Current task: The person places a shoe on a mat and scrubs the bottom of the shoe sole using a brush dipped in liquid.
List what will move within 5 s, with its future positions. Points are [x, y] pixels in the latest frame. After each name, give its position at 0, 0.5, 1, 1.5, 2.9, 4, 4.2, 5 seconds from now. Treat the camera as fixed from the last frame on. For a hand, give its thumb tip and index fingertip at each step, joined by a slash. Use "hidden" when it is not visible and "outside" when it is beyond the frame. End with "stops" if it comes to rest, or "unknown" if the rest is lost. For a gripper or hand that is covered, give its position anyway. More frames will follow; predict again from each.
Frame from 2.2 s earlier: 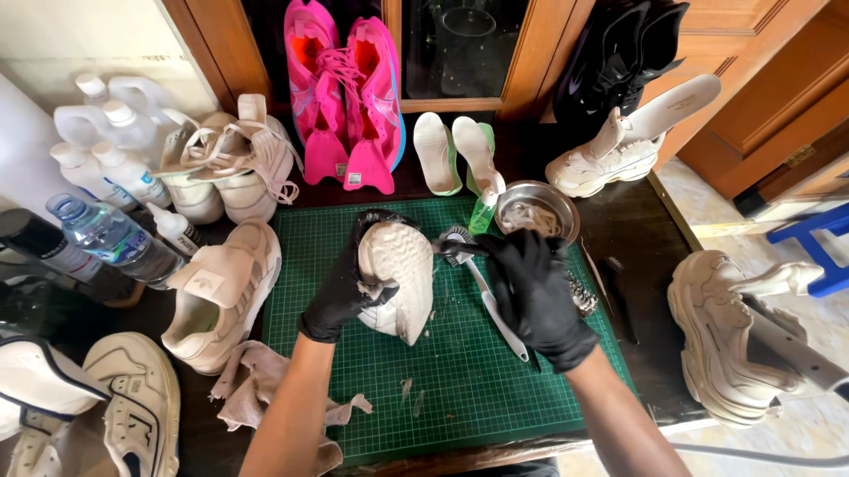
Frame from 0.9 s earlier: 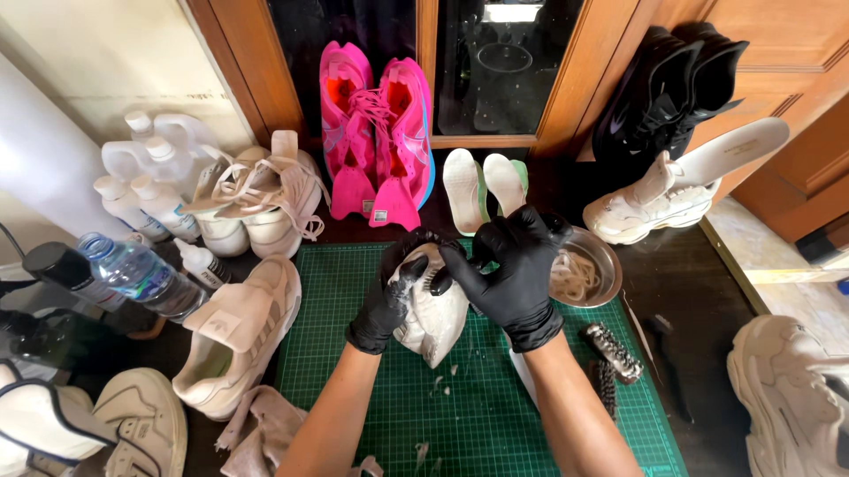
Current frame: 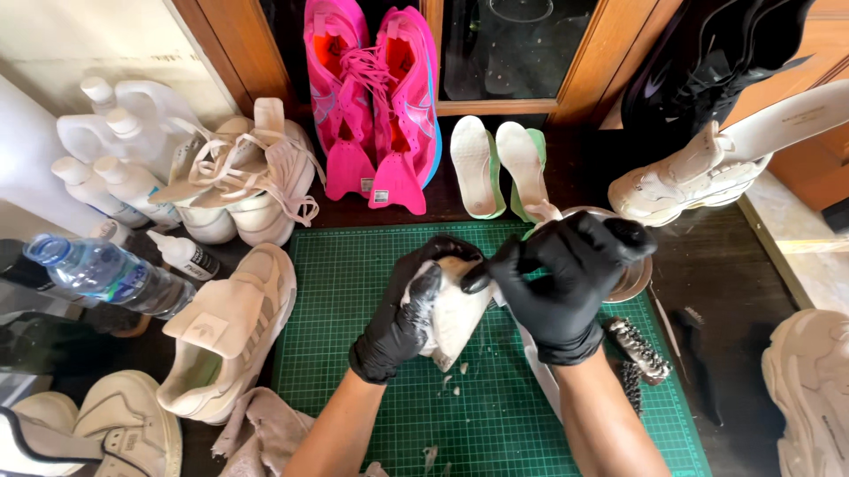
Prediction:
left hand: [446, 260]/[474, 255] [456, 255]/[479, 264] [466, 268]/[487, 267] [455, 266]/[485, 268] [448, 277]/[482, 271] [444, 274]/[485, 270] [449, 269]/[486, 271] [450, 278]/[489, 276]
right hand: [505, 240]/[511, 283] [514, 237]/[527, 285] [522, 243]/[531, 287] [513, 246]/[523, 297] [515, 260]/[537, 299] [507, 262]/[531, 303] [504, 259]/[533, 304] [512, 253]/[538, 296]

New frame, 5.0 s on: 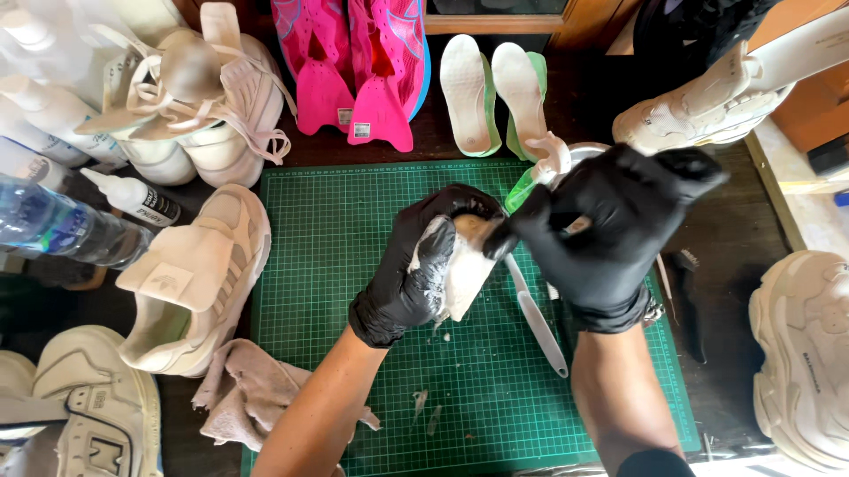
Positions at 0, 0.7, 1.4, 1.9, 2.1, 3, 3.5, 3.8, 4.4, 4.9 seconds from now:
small white shoe with wavy tread: [466, 265] [453, 263] [465, 261] [453, 261] [451, 262] [437, 263] [444, 261] [445, 260] stops
left hand: [453, 221]/[494, 218] [441, 226]/[486, 217] [453, 218]/[495, 215] [443, 229]/[474, 210] [440, 228]/[472, 210] [428, 225]/[460, 207] [431, 220]/[459, 209] [428, 217]/[456, 210] [428, 213]/[453, 201] [435, 207]/[460, 202]
right hand: [524, 190]/[553, 241] [525, 186]/[552, 240] [535, 172]/[569, 226] [528, 178]/[556, 227] [520, 176]/[547, 223] [505, 182]/[534, 230] [519, 179]/[550, 224] [509, 171]/[528, 221] [507, 171]/[530, 222] [503, 186]/[530, 231]

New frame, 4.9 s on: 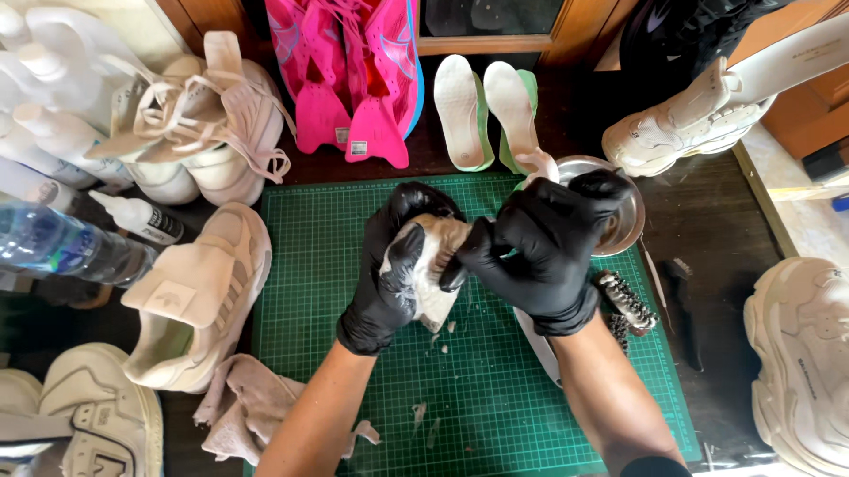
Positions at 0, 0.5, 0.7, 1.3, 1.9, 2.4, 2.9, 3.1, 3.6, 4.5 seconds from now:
small white shoe with wavy tread: [435, 272] [443, 273] [444, 270] [454, 272] [446, 269] [446, 267] [440, 265] [442, 266] [443, 273] [442, 276]
left hand: [423, 228]/[449, 222] [422, 225]/[460, 222] [418, 216]/[463, 225] [423, 216]/[470, 220] [418, 218]/[463, 215] [413, 217]/[460, 214] [410, 212]/[455, 212] [420, 215]/[460, 219] [441, 230]/[457, 218] [436, 226]/[458, 220]
right hand: [486, 206]/[515, 247] [474, 220]/[515, 260] [464, 241]/[515, 269] [492, 233]/[513, 273] [471, 240]/[521, 274] [473, 230]/[519, 268] [474, 219]/[516, 260] [475, 217]/[517, 252] [474, 207]/[508, 246] [510, 203]/[528, 252]

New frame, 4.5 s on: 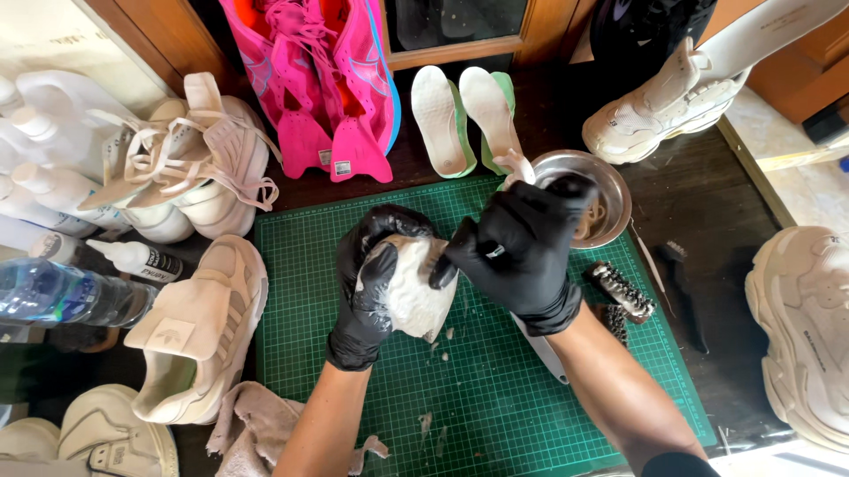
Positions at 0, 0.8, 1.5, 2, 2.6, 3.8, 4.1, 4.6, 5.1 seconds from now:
left hand: [402, 238]/[428, 229] [403, 232]/[425, 226] [400, 228]/[420, 225] [397, 224]/[416, 221] [396, 232]/[413, 231] [382, 223]/[400, 220] [375, 222]/[391, 219] stops
right hand: [475, 208]/[497, 253] [480, 193]/[504, 242] [483, 192]/[509, 237] [472, 193]/[498, 234] [489, 211]/[510, 254] [475, 195]/[495, 238] [483, 187]/[496, 233] [471, 208]/[489, 249] [461, 197]/[487, 228]

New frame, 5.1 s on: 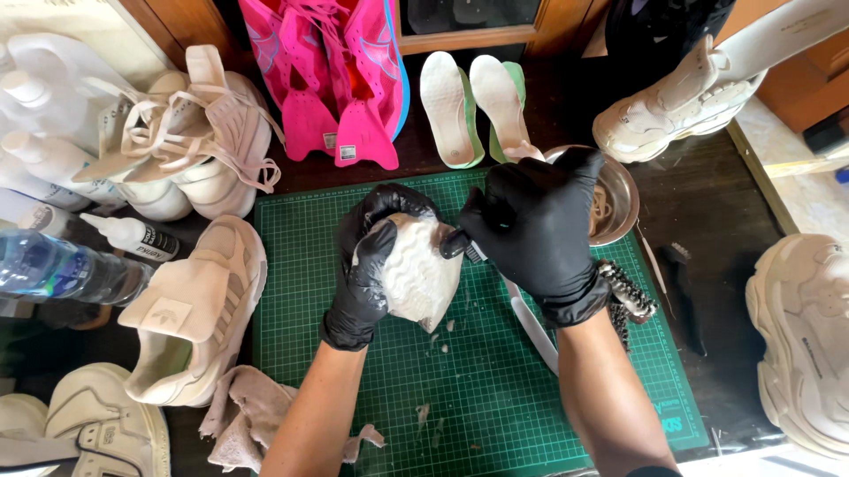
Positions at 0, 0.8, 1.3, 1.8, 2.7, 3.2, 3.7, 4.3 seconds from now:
left hand: [383, 205]/[395, 203] [380, 206]/[392, 203] [378, 206]/[390, 204] [377, 207]/[389, 204] [378, 210]/[387, 207] [392, 204]/[406, 202] [409, 203]/[415, 183] [399, 204]/[415, 183]
right hand: [478, 186]/[504, 219] [471, 193]/[491, 239] [471, 186]/[496, 230] [474, 178]/[503, 217] [482, 183]/[503, 212] [484, 178]/[507, 215] [495, 178]/[517, 218] [485, 184]/[507, 227]

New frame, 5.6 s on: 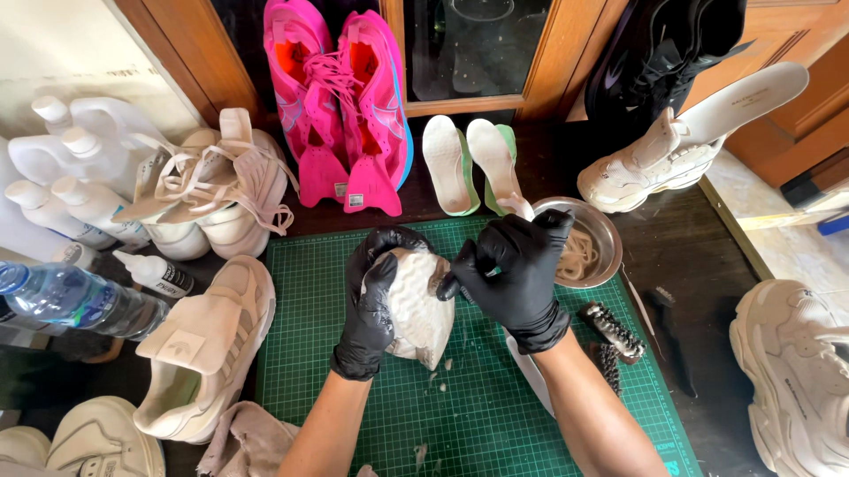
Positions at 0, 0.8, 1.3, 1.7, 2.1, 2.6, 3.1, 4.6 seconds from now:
small white shoe with wavy tread: [419, 305] [418, 303] [416, 303] [419, 304] [430, 307] [428, 308] [418, 305] [398, 343]
left hand: [405, 248]/[413, 226] [407, 248]/[411, 226] [403, 246]/[413, 231] [416, 255]/[419, 238] [430, 260]/[440, 253] [421, 258]/[433, 245] [408, 250]/[421, 240] [519, 443]/[521, 453]
right hand: [475, 233]/[491, 274] [465, 245]/[483, 287] [436, 255]/[476, 285] [456, 258]/[477, 301] [492, 251]/[496, 297] [482, 256]/[486, 301] [464, 257]/[470, 302] [364, 275]/[369, 258]

